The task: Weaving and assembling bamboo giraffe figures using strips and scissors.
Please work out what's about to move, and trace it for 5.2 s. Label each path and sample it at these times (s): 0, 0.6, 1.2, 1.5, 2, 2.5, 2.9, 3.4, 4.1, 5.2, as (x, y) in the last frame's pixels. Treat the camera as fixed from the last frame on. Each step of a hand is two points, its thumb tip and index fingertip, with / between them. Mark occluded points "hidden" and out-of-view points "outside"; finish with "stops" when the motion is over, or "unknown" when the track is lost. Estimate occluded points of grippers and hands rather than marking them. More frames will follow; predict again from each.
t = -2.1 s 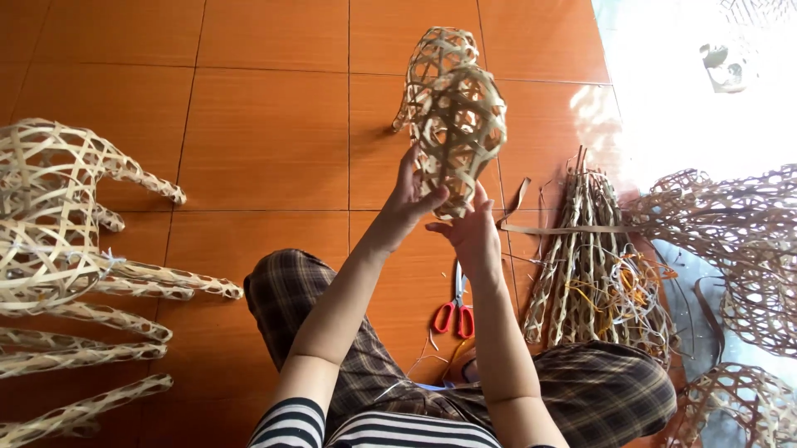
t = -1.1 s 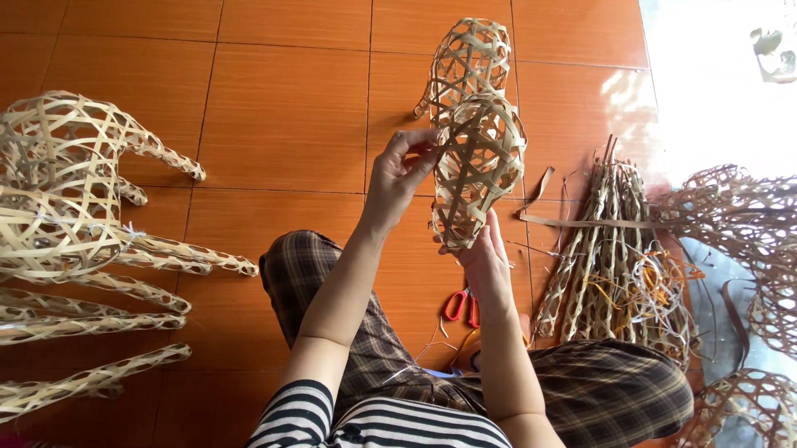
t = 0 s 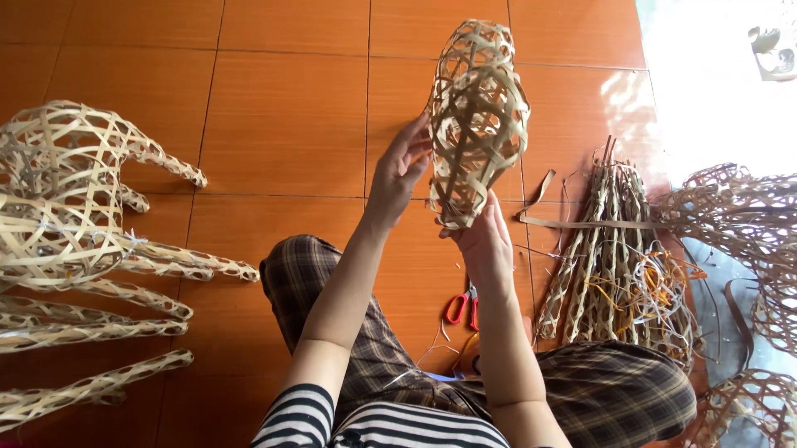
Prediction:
woven bamboo giraffe body: (477, 122) (471, 124) (458, 118) (463, 114) (503, 110) (502, 123) (501, 123) (494, 118) (497, 121) (505, 135)
left hand: (429, 157)/(426, 117) (442, 168)/(442, 153) (418, 185)/(378, 113) (427, 182)/(398, 118) (469, 195)/(472, 156) (467, 193)/(484, 184) (470, 185)/(481, 181) (449, 176)/(456, 180) (444, 177)/(451, 184) (467, 208)/(480, 179)
right hand: (490, 204)/(471, 180) (448, 209)/(456, 173) (426, 200)/(421, 200) (432, 209)/(424, 206) (482, 199)/(477, 194) (484, 209)/(504, 196) (490, 205)/(501, 200) (463, 214)/(471, 186) (459, 209)/(461, 196) (494, 224)/(493, 217)

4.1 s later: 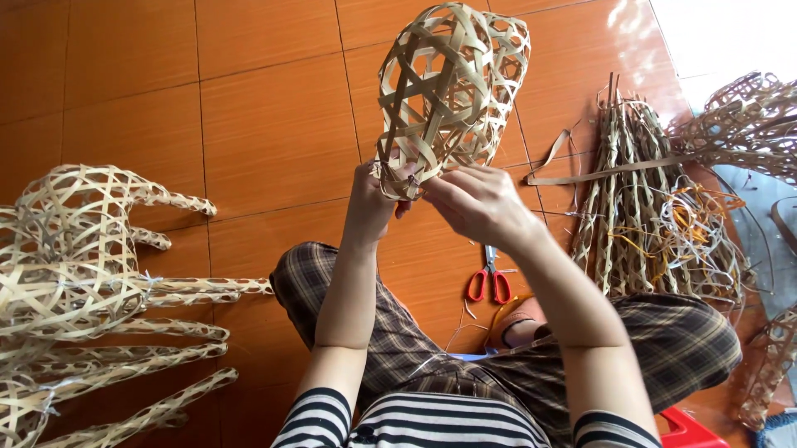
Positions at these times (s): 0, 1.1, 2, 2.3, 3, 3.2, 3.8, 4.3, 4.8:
woven bamboo giraffe body: (448, 95) (465, 107) (438, 133) (416, 143) (367, 121) (357, 123) (371, 111) (386, 116) (388, 119)
left hand: (410, 163)/(419, 168) (446, 187)/(453, 156) (425, 197)/(424, 159) (446, 205)/(433, 164) (385, 163)/(335, 134) (358, 177)/(319, 128) (339, 178)/(302, 132) (341, 180)/(333, 148) (371, 173)/(335, 126)
right hand: (428, 193)/(424, 180) (471, 199)/(465, 194) (429, 202)/(444, 162) (360, 203)/(376, 161) (410, 242)/(405, 218) (539, 185)/(554, 174) (627, 159)/(591, 144) (643, 160)/(629, 149) (579, 170)/(566, 179)

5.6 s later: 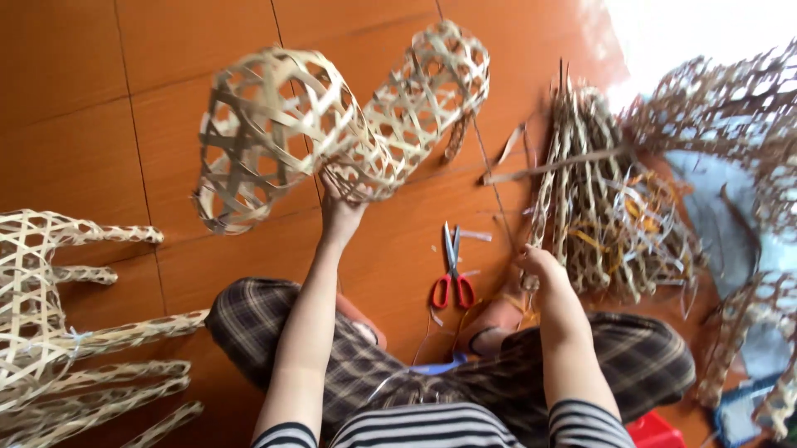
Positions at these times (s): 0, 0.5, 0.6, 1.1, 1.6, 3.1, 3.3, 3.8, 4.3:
woven bamboo giraffe body: (361, 143) (345, 131) (343, 132) (345, 125) (342, 127) (401, 127) (416, 168) (447, 188) (447, 188)
narrow woven bamboo leg tube: (545, 193) (597, 162) (603, 155) (574, 148) (540, 168) (346, 141) (343, 162) (313, 204) (407, 235)
left hand: (371, 188)/(335, 160) (367, 179)/(325, 158) (360, 177)/(316, 157) (345, 170)/(316, 161) (341, 169)/(315, 162) (364, 172)/(382, 178) (316, 168)/(298, 158) (237, 178)/(259, 154) (423, 186)/(437, 184)
right hand: (514, 256)/(526, 242) (591, 172)/(587, 164) (623, 171)/(610, 159) (597, 158)/(589, 150) (559, 175)/(540, 163) (403, 281)/(404, 250) (410, 275)/(415, 245) (421, 294)/(418, 255) (450, 166)/(430, 143)

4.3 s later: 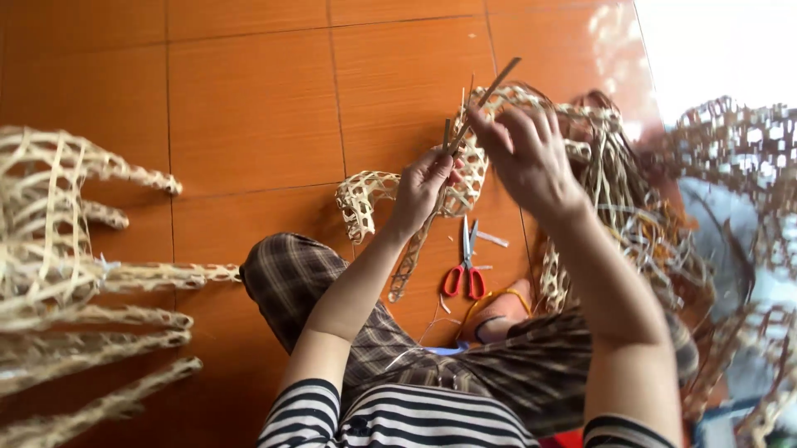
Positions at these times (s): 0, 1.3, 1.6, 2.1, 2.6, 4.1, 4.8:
narrow woven bamboo leg tube: (430, 205) (463, 201) (452, 202) (459, 170) (414, 177) (428, 204) (405, 198)
orange plastic ribbon: (501, 292) (501, 292) (501, 292) (501, 292) (501, 292) (472, 270) (501, 212)
left hand: (449, 160)/(462, 159) (465, 173)/(477, 163) (462, 174)/(472, 175) (464, 164)/(475, 161) (415, 147)/(431, 139) (445, 175)/(458, 186) (422, 157)/(437, 154)
right hand: (484, 138)/(469, 110) (484, 137)/(483, 136) (479, 152)/(476, 128) (483, 140)/(476, 140) (495, 247)/(499, 232) (488, 162)/(492, 158) (537, 207)/(516, 209)

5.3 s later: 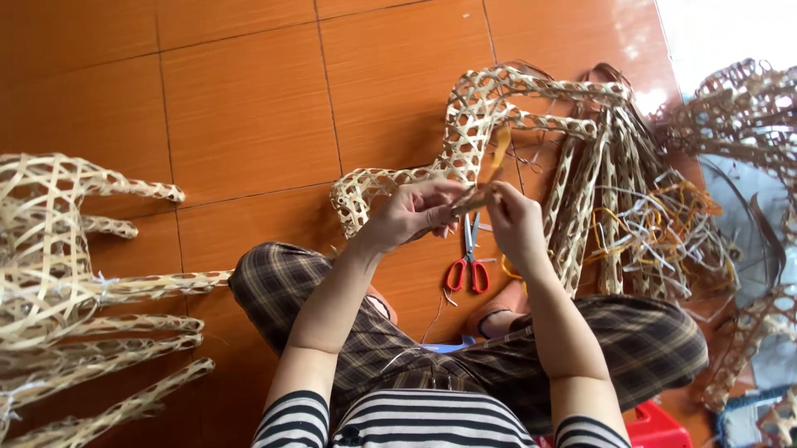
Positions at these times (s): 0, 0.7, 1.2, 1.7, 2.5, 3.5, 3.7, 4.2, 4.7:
narrow woven bamboo leg tube: (455, 208) (381, 217) (333, 201) (367, 219) (250, 267) (393, 299) (392, 296) (389, 285) (389, 284)
orange plastic ribbon: (496, 168) (460, 207) (473, 209) (461, 206) (441, 196) (433, 203) (429, 209) stops
left hand: (449, 208)/(463, 196) (440, 186)/(447, 179) (460, 217)/(461, 213) (461, 214)/(468, 197) (444, 194)/(438, 194) (433, 207)/(431, 203) (436, 220)/(436, 213) (423, 210)/(418, 210) (415, 215)/(412, 218)
right hand: (489, 197)/(483, 189) (465, 214)/(461, 202) (491, 212)/(481, 196) (468, 209)/(461, 197) (449, 203)/(445, 198) (435, 211)/(430, 204) (433, 212)/(429, 207) (427, 212)/(420, 202) (424, 219)/(416, 208)

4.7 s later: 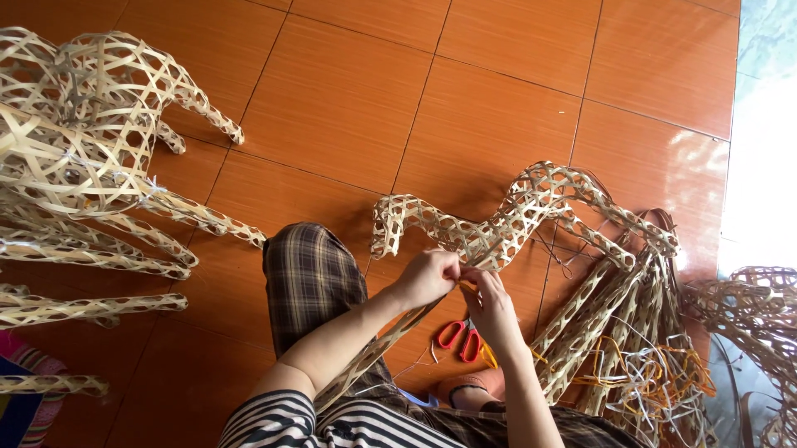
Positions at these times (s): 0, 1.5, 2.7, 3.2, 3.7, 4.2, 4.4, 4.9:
orange plastic ribbon: (468, 284) (482, 275) (486, 277) (521, 332) (520, 330) (517, 326) (470, 316) (462, 311)
left hand: (454, 280)/(451, 281) (470, 272)/(466, 279) (470, 282)/(467, 282) (466, 280)/(461, 282) (464, 268)/(465, 268) (457, 274)/(467, 255) (457, 274)/(468, 259) (461, 276)/(459, 277)
right hand: (465, 290)/(465, 277) (481, 280)/(480, 281) (471, 284)/(471, 281) (470, 284)/(473, 263) (460, 282)/(464, 275) (459, 285)/(463, 284) (462, 281)/(459, 277) (470, 278)/(466, 277)

